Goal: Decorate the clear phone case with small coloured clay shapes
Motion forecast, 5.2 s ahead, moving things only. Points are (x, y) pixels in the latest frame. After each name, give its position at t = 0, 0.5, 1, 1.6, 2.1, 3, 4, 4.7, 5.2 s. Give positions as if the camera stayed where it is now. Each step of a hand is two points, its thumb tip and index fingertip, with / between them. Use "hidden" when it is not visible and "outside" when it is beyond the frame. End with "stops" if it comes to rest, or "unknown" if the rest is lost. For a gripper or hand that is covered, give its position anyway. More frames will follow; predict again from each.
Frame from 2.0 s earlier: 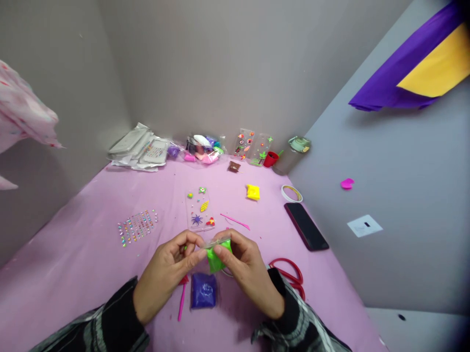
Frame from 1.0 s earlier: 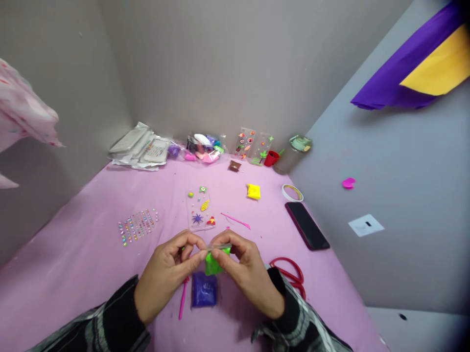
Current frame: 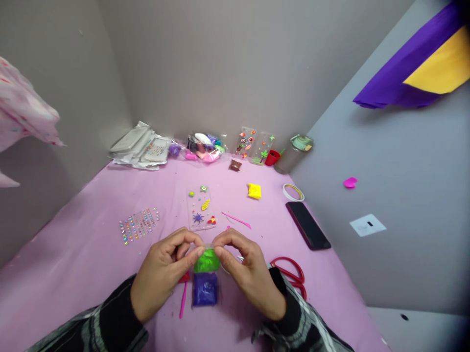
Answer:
bag of green clay: (207, 260) (206, 260) (255, 223) stops
left hand: (204, 246)/(202, 255) (207, 244)/(203, 252) (202, 237)/(204, 223) (197, 231)/(197, 240) (201, 236)/(192, 242) (197, 231)/(187, 236) (189, 219)/(184, 233) (192, 224)/(187, 221) (186, 217)/(180, 227)
right hand: (215, 247)/(214, 255) (216, 245)/(212, 255) (230, 234)/(223, 217) (225, 239)/(218, 230) (226, 239)/(218, 231) (225, 239)/(217, 232) stops

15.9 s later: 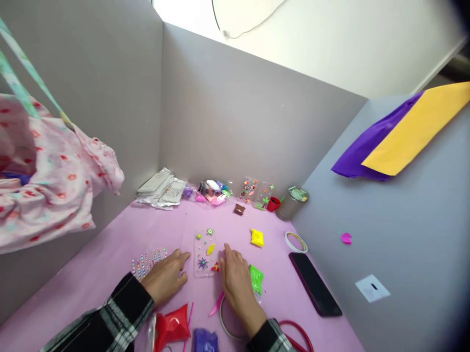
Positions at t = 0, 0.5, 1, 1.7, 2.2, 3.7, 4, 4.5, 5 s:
clear phone case with clay flowers and yellow leaf: (206, 252) (206, 253) (216, 243) (203, 249) (199, 253) (202, 250) (205, 248) stops
left hand: (181, 274)/(191, 261) (186, 275)/(197, 259) (191, 242)/(197, 244) (196, 252)/(195, 249) (194, 252)/(193, 244) (188, 243)/(191, 241) (194, 251)/(193, 248) stops
right hand: (223, 262)/(222, 247) (218, 249)/(218, 245) (223, 253)/(223, 247) (214, 257)/(214, 253) (209, 259)/(210, 255) (211, 257)/(212, 253) (214, 254)/(216, 251) stops

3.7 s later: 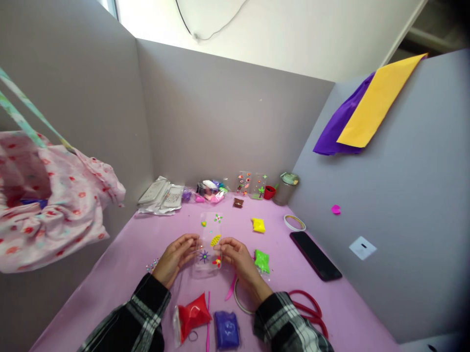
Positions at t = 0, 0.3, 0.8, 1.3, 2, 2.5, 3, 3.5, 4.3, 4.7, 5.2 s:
bag of green clay: (262, 261) (262, 261) (262, 261) (262, 261) (262, 261) (262, 261) (262, 261) (262, 261) (269, 255) stops
left hand: (196, 239)/(198, 238) (203, 246)/(202, 243) (203, 246)/(199, 244) (203, 246)/(200, 244) (203, 247)/(201, 243) (203, 247)/(201, 245) (202, 246)/(200, 248) (197, 247)/(196, 242) (200, 256)/(201, 255) (204, 255)/(205, 254) (203, 253)/(206, 250)
right hand: (219, 248)/(220, 245) (222, 245)/(223, 243) (221, 245)/(221, 242) (221, 244)/(221, 241) (220, 246)/(220, 243) (221, 245)/(221, 243) (221, 245)/(219, 244) (259, 237)/(255, 232) (266, 243)/(266, 231) (274, 263)/(267, 246) (254, 219)/(258, 215)

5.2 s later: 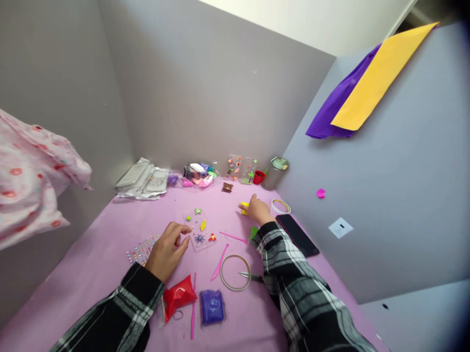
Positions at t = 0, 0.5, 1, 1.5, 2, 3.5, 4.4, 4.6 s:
bag of yellow clay: (245, 207) (210, 238) (210, 244) (211, 237) (240, 218) stops
bag of red clay: (178, 296) (178, 296) (178, 296) (178, 296) (182, 295) (198, 250) (200, 249) (202, 248)
left hand: (188, 237)/(191, 234) (191, 233)/(196, 237) (200, 245)/(202, 248) (195, 237)/(193, 243) (174, 306)/(179, 290) (201, 260)/(195, 267) (202, 258)/(197, 267) (203, 260)/(197, 271)
right hand: (242, 203)/(246, 198) (212, 244)/(205, 235) (212, 250)/(204, 238) (215, 243)/(213, 224) (236, 224)/(236, 215) (197, 259)/(201, 265) (205, 261)/(207, 266) (205, 262)/(209, 267)

